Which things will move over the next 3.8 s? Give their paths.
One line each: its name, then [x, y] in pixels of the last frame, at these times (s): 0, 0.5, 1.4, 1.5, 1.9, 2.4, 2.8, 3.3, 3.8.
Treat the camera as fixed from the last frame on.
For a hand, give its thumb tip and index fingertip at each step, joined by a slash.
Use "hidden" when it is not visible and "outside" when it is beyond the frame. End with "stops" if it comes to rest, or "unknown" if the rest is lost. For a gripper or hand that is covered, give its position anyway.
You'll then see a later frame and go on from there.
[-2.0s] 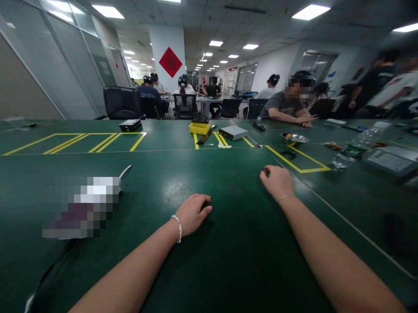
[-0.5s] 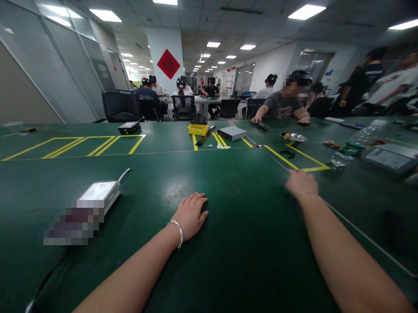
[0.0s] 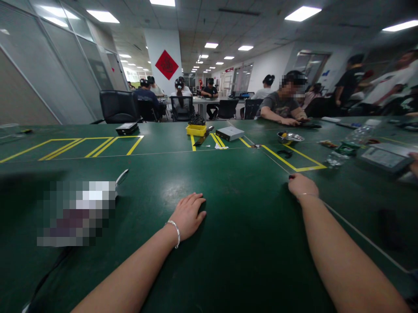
small black component with metal tip: [291, 177] [214, 197] [197, 203] stops
small red cap: [296, 184] [296, 184] hidden hidden hidden [207, 199] stops
right hand: [291, 182]/[290, 178] [218, 197]/[217, 196] [290, 181]/[295, 180] unknown

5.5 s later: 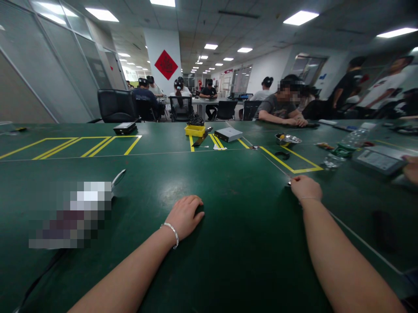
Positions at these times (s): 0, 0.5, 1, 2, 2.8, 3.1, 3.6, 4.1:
small black component with metal tip: [289, 183] [290, 185] [291, 186] [287, 176] [205, 204] [200, 203] [199, 203] [196, 201]
small red cap: hidden hidden [289, 185] [289, 185] [289, 185] [289, 185] [254, 190] [214, 196]
left hand: [203, 214]/[204, 207] [202, 213]/[203, 202] [203, 213]/[203, 196] [202, 213]/[203, 200] [200, 209]/[201, 206] [201, 206]/[203, 205] [201, 205]/[204, 203] [198, 203]/[201, 200]
right hand: [292, 182]/[291, 183] [265, 174]/[262, 172] [243, 185]/[237, 178] [286, 179]/[286, 177] [207, 209]/[200, 205] [247, 183]/[244, 173] [273, 183]/[268, 184] [217, 199]/[214, 194]

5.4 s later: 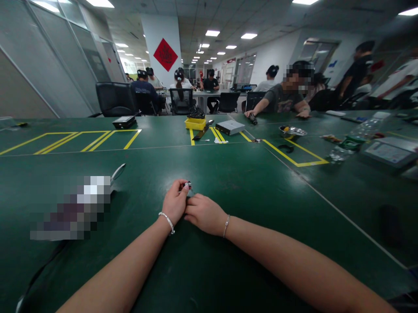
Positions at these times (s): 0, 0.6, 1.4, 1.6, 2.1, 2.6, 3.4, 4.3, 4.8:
small black component with metal tip: [188, 185] [191, 188] [193, 189] [192, 189] [208, 187] [293, 177] [295, 179] [239, 188] [202, 195]
small red cap: hidden [202, 188] [198, 185] [197, 184] [209, 183] [246, 180] [298, 177] stops
left hand: [187, 186]/[189, 184] [194, 192]/[194, 186] [195, 193]/[196, 189] [194, 192]/[195, 188] [200, 200]/[201, 193] [202, 207]/[203, 196] [196, 202]/[202, 200] [196, 201]/[201, 200] [202, 205]/[201, 195]
right hand: [186, 219]/[185, 216] [203, 192]/[203, 187] [202, 189]/[198, 185] [202, 189]/[196, 185] [211, 182]/[209, 181] [294, 175]/[293, 176] [208, 198]/[203, 189] [291, 174]/[288, 171] [206, 197]/[204, 191]

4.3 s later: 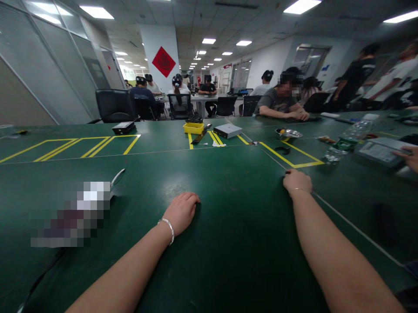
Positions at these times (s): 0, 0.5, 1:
small black component with metal tip: [237, 191] [201, 198] [203, 202]
right hand: [287, 175]/[285, 173] [205, 200]/[203, 194] [203, 199]/[200, 203]

